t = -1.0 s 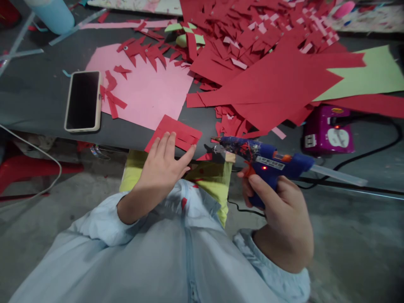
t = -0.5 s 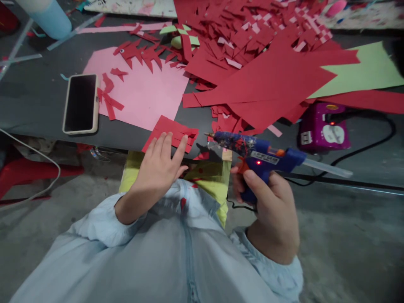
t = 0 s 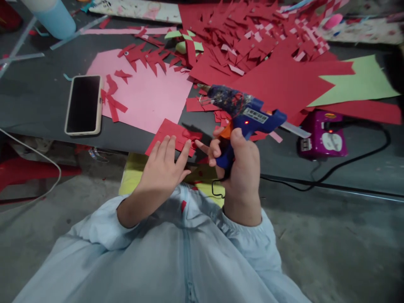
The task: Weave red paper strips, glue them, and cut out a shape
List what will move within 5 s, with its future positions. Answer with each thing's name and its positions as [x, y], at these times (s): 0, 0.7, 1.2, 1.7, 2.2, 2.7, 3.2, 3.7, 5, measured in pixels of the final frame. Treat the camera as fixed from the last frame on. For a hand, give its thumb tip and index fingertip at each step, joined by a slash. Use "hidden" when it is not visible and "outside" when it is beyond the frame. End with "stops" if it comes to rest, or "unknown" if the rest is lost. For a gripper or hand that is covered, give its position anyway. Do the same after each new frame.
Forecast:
blue hot glue gun: [243, 115] [248, 133] [216, 153] [212, 151] [211, 152] [212, 151] [212, 149] [215, 150] [247, 148]
left hand: [185, 169]/[188, 143] [186, 166]/[179, 140] [180, 158]/[175, 134] [167, 154]/[175, 135] [166, 155]/[174, 135] [166, 155]/[174, 135] [166, 155]/[174, 135] [166, 155]/[174, 135] [173, 154]/[177, 138]
right hand: [236, 127]/[216, 138] [229, 147]/[220, 153] [205, 166]/[210, 182] [202, 165]/[211, 187] [200, 164]/[209, 186] [201, 163]/[211, 186] [203, 162]/[212, 185] [204, 162]/[214, 185] [233, 162]/[235, 182]

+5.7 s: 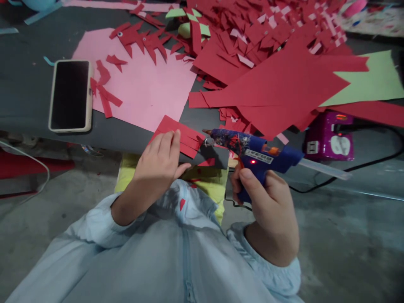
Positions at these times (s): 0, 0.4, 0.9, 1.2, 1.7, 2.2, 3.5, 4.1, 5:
blue hot glue gun: [254, 155] [260, 158] [263, 161] [263, 162] [261, 164] [259, 166] [268, 174] stops
left hand: [187, 164]/[182, 137] [189, 164]/[184, 138] [190, 170]/[186, 139] [185, 157]/[178, 134] [187, 168]/[192, 140] [129, 144]/[130, 146] [179, 122]/[186, 111] [169, 144]/[172, 147] [175, 163]/[168, 148]
right hand: [237, 171]/[238, 189] [241, 174]/[241, 193] [244, 176]/[238, 185] [243, 178]/[238, 188] [242, 181]/[237, 187] [240, 182]/[240, 191] [246, 191]/[243, 198] [243, 191]/[241, 196] [244, 190]/[238, 190]

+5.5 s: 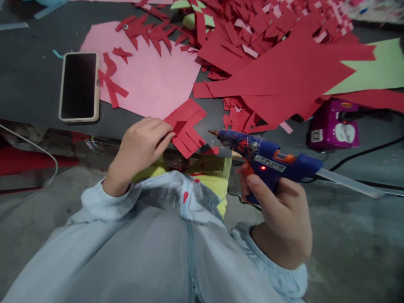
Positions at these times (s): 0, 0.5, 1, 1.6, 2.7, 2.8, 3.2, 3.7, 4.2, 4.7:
blue hot glue gun: [265, 161] [214, 157] [215, 155] [216, 156] [209, 152] [212, 155] [212, 155] [223, 157] [261, 153] [254, 156]
left hand: [173, 136]/[170, 135] [170, 133]/[169, 134] [169, 133]/[170, 135] [169, 133]/[169, 135] [170, 132]/[169, 136] [170, 132]/[169, 136] [170, 133]/[169, 136] [170, 134]/[169, 136] [164, 147]/[171, 143] [166, 149]/[173, 140]
right hand: [243, 176]/[241, 183] [205, 171]/[214, 187] [205, 169]/[217, 188] [204, 170]/[214, 188] [199, 166]/[218, 191] [198, 168]/[219, 194] [196, 168]/[220, 195] [210, 171]/[229, 197] [238, 170]/[245, 192] [232, 174]/[242, 197]

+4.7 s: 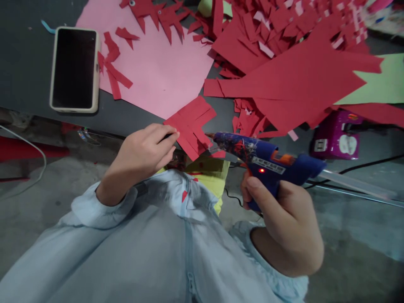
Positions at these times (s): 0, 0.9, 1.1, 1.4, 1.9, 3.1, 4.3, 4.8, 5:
blue hot glue gun: [265, 162] [257, 156] [262, 159] [272, 163] [250, 156] [237, 172] [232, 167] [271, 159] [270, 159]
left hand: [170, 148]/[178, 139] [176, 144]/[175, 138] [178, 149]/[181, 136] [180, 167]/[189, 144] [198, 163]/[189, 149] [273, 272]/[259, 231] [276, 276]/[259, 229] [222, 187]/[208, 186] [196, 157]/[194, 158]
right hand: [241, 180]/[248, 203] [235, 173]/[239, 186] [240, 176]/[236, 180] [248, 179]/[241, 183] [231, 167]/[228, 161] [231, 189]/[240, 168] [221, 182]/[223, 165] [240, 172]/[241, 162] unknown

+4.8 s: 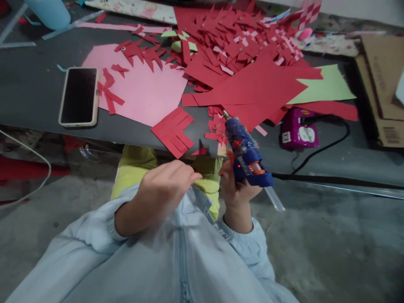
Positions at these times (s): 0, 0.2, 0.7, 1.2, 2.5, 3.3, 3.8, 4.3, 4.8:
blue hot glue gun: [245, 153] [244, 153] [242, 154] [238, 157] [236, 162] [211, 149] [213, 148] stops
left hand: [199, 176]/[190, 178] [179, 155]/[179, 157] [190, 149]/[184, 146] [187, 141]/[182, 145] [182, 123]/[175, 137] [168, 113]/[164, 129] stops

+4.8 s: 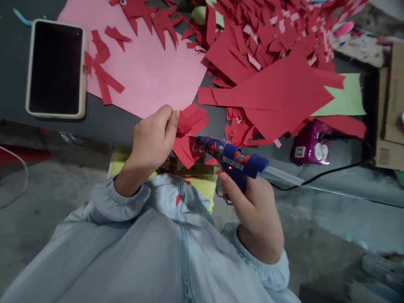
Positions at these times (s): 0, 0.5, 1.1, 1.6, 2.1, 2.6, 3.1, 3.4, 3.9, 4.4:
blue hot glue gun: [232, 161] [266, 161] [263, 152] [236, 138] [231, 142] [224, 144] [226, 144] [227, 144] [227, 143] [249, 146]
left hand: [180, 112]/[173, 130] [183, 125]/[181, 138] [185, 146]/[186, 139] [184, 155]/[185, 154] [182, 152]/[183, 149] [181, 152]/[183, 149] [189, 154]/[191, 142] [188, 151]/[188, 138] [189, 151]/[188, 132] [186, 155]/[186, 137]
right hand: [219, 175]/[225, 189] [242, 175]/[241, 190] [226, 167]/[229, 173] [209, 153]/[212, 149] [205, 157]/[207, 152] [202, 158]/[206, 152] [203, 158]/[206, 153] [204, 158]/[205, 153] [205, 158]/[205, 152] [218, 158]/[216, 158]

